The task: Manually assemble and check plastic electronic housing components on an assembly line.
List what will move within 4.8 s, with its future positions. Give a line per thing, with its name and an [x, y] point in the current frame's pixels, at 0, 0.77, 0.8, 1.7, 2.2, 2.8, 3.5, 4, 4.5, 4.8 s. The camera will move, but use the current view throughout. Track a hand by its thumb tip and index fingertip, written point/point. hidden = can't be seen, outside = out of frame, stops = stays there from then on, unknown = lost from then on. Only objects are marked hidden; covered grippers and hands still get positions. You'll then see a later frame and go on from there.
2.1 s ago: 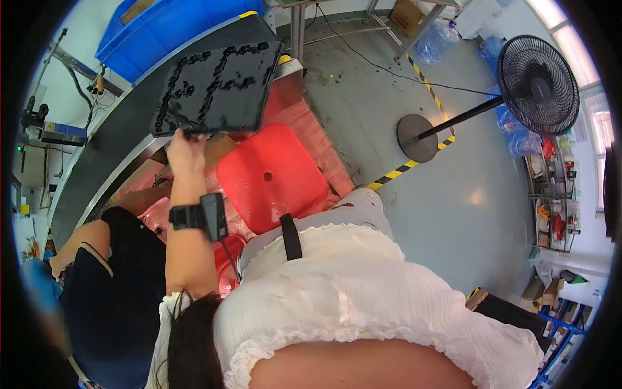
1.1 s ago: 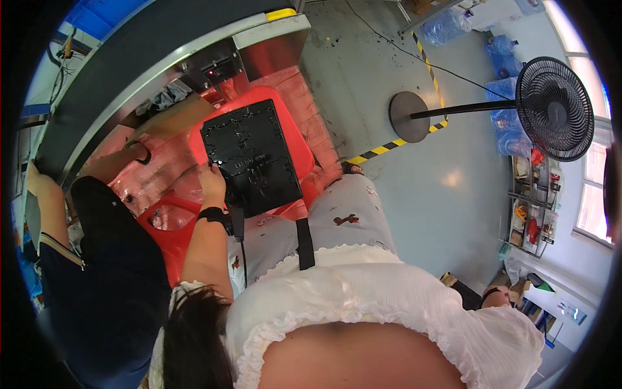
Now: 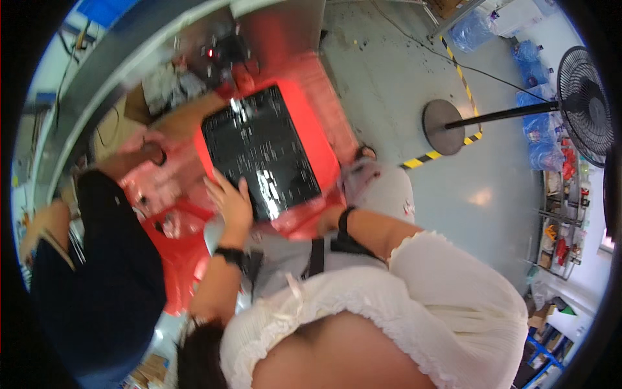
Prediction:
black plastic housing part: hidden hidden hidden hidden hidden outside [226, 137] [243, 132] stops
left hand: [243, 181]/[213, 171] [249, 187]/[213, 169] [247, 187]/[213, 168] outside [159, 188]/[152, 176] [182, 208]/[179, 213] stops
right hand: [319, 236]/[320, 236] [314, 216]/[320, 204] [317, 213]/[323, 201] unknown

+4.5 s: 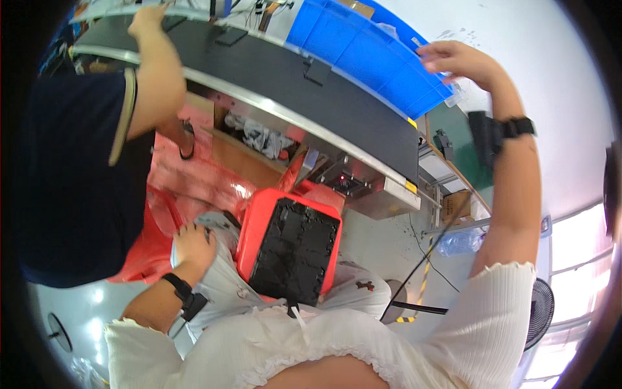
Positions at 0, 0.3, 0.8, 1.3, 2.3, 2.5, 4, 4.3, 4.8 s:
black plastic tray: hidden [216, 55] [216, 55] [216, 55] [216, 55] [216, 55] [216, 55] [216, 55] [307, 236]
black plastic housing part: [317, 71] [317, 71] [351, 167] [325, 231] [323, 237] [323, 237] [323, 237] [323, 237] hidden
black plastic housing part: [231, 36] [231, 36] [231, 36] [231, 36] [410, 124] [405, 177] [308, 274] [306, 282] hidden
black plastic housing part: [175, 23] [175, 23] [175, 23] [175, 23] [309, 71] [317, 84] [274, 263] [274, 275] hidden
left hand: [211, 232]/[200, 230] [212, 232]/[201, 229] [212, 232]/[201, 229] [210, 231]/[198, 225] [315, 84]/[318, 62] [323, 98]/[327, 72] [260, 274]/[275, 262] [263, 280]/[272, 266] [260, 241]/[261, 225]
right hand: [424, 73]/[417, 57] [353, 89]/[353, 62] [361, 164]/[361, 153] [321, 233]/[323, 222] [400, 129]/[406, 116] [404, 185]/[403, 169] [309, 292]/[299, 277] [353, 227]/[358, 208] [273, 306]/[272, 284]

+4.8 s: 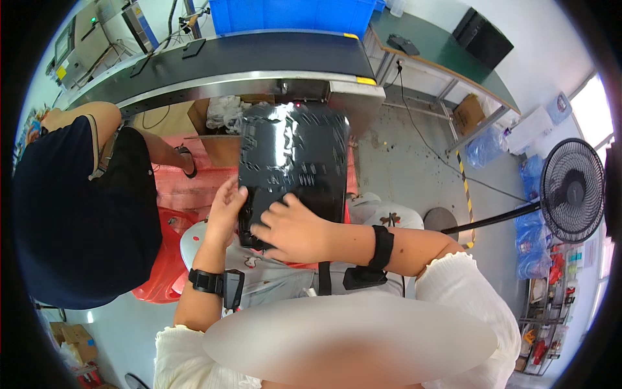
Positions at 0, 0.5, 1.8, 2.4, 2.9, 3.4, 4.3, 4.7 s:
black plastic tray: [293, 175] [301, 202] stops
black plastic housing part: [193, 48] [193, 48] [322, 38] [312, 166] [318, 176] stops
black plastic housing part: [139, 66] [139, 66] [243, 42] [263, 89] [291, 151] [284, 178] stops
black plastic housing part: hidden hidden hidden hidden [246, 37] [246, 37] [281, 101] [281, 226]
left hand: [243, 192]/[245, 181] [262, 207]/[257, 202] [240, 52]/[241, 35] [288, 53]/[273, 40] [287, 174]/[287, 133] [287, 203]/[285, 180] [216, 224]/[211, 215] [214, 226]/[210, 219]
right hand: [273, 251]/[264, 227] [316, 255]/[326, 235] [334, 48]/[332, 36] [316, 166]/[308, 157] [308, 208]/[310, 187] [303, 51]/[298, 44] [300, 105]/[306, 98] [296, 227]/[295, 212]

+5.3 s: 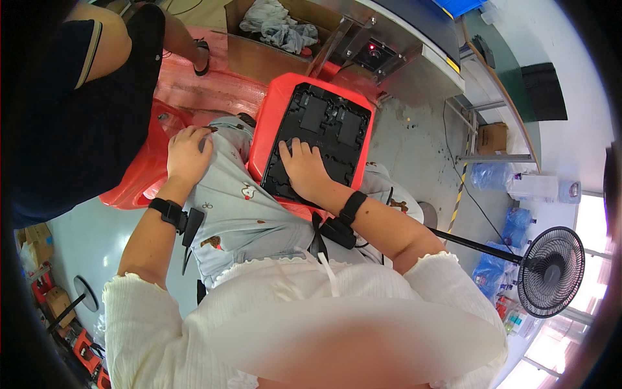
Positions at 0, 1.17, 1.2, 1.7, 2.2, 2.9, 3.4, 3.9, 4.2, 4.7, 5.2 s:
black plastic tray: outside outside outside [335, 7] [299, 44] [223, 133] [215, 128] [224, 136] [289, 171] [317, 142] [319, 147]
black plastic housing part: hidden [449, 28] [450, 30] [423, 131] [327, 181] [332, 172] [338, 174] [338, 174] hidden hidden hidden
left hand: [209, 140]/[208, 132] [221, 130]/[221, 118] [230, 122]/[230, 107] outside [208, 44]/[223, 39] [175, 142]/[186, 132] [174, 140]/[187, 131] [176, 137]/[192, 130] [246, 117]/[257, 122] [275, 132]/[267, 129] [270, 145]/[258, 150]
right hand: [292, 173]/[287, 142] [452, 10]/[465, 23] [448, 12]/[462, 28] [426, 119]/[429, 130] [331, 187]/[340, 179] [326, 202]/[321, 186] [280, 188]/[282, 163] [295, 186]/[291, 172] [356, 139]/[328, 144] [349, 141]/[359, 146] [348, 149]/[356, 159]

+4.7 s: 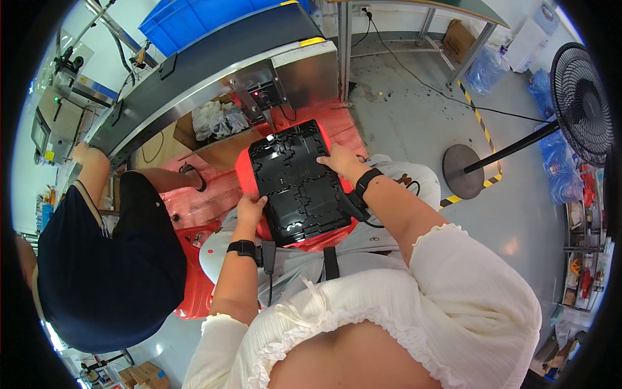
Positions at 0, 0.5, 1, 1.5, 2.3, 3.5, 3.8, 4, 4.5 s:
black plastic housing part: [168, 66] [168, 66] [168, 66] [262, 12] [314, 151] [307, 152] stops
black plastic housing part: [117, 112] [117, 112] [117, 112] [176, 55] [267, 148] [270, 166] stops
left hand: [266, 199]/[260, 200] [268, 211]/[263, 219] [152, 108]/[152, 98] [189, 64]/[185, 48] [287, 172]/[265, 140] [240, 351]/[240, 350] [227, 354]/[228, 354] [217, 354]/[219, 354] [191, 370]/[195, 371]
right hand: [320, 162]/[334, 158] [317, 172]/[336, 171] [237, 25]/[228, 9] [254, 16]/[259, 9] [315, 173]/[308, 155] [287, 195]/[276, 176] [287, 63]/[272, 68] [262, 9]/[271, 7] [289, 13]/[296, 7]

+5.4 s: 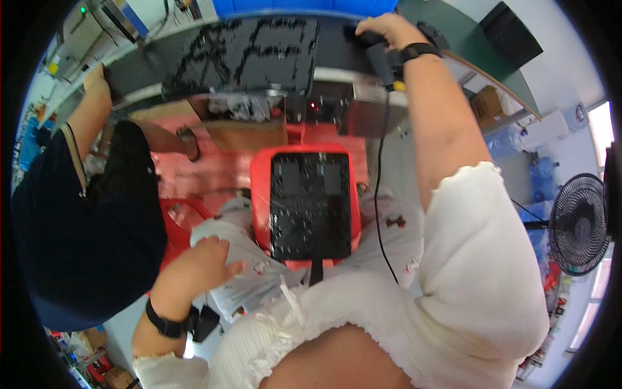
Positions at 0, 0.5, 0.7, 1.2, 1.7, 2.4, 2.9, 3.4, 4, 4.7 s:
black plastic tray: [243, 56] [243, 56] [243, 56] [243, 56] [396, 79] [440, 226] [414, 230] [411, 228] [322, 196] [324, 174]
black plastic housing part: [374, 41] [323, 237] [318, 241] [307, 254] [290, 236] [292, 229] [296, 223] [294, 218] hidden hidden
black plastic housing part: [360, 35] [318, 228] [314, 231] [329, 229] [333, 224] [333, 224] [333, 224] [333, 224] hidden hidden
black plastic housing part: hidden hidden hidden hidden hidden [123, 101] [123, 101] [123, 101] [123, 101] [400, 38]
left hand: [243, 268]/[222, 257] [324, 256]/[314, 202] [313, 258]/[311, 214] [298, 239]/[308, 222] [298, 253]/[295, 222] [292, 242]/[298, 222] [290, 244]/[296, 227] [316, 241]/[323, 219] [281, 189]/[284, 172] [277, 101]/[277, 98]
right hand: [358, 31]/[366, 32] [312, 242]/[326, 243] [305, 241]/[317, 239] [334, 240]/[344, 211] [422, 121]/[416, 88] [463, 232]/[469, 204] [443, 235]/[449, 210] [433, 228]/[439, 202] [302, 214]/[310, 187] [397, 34]/[393, 47]

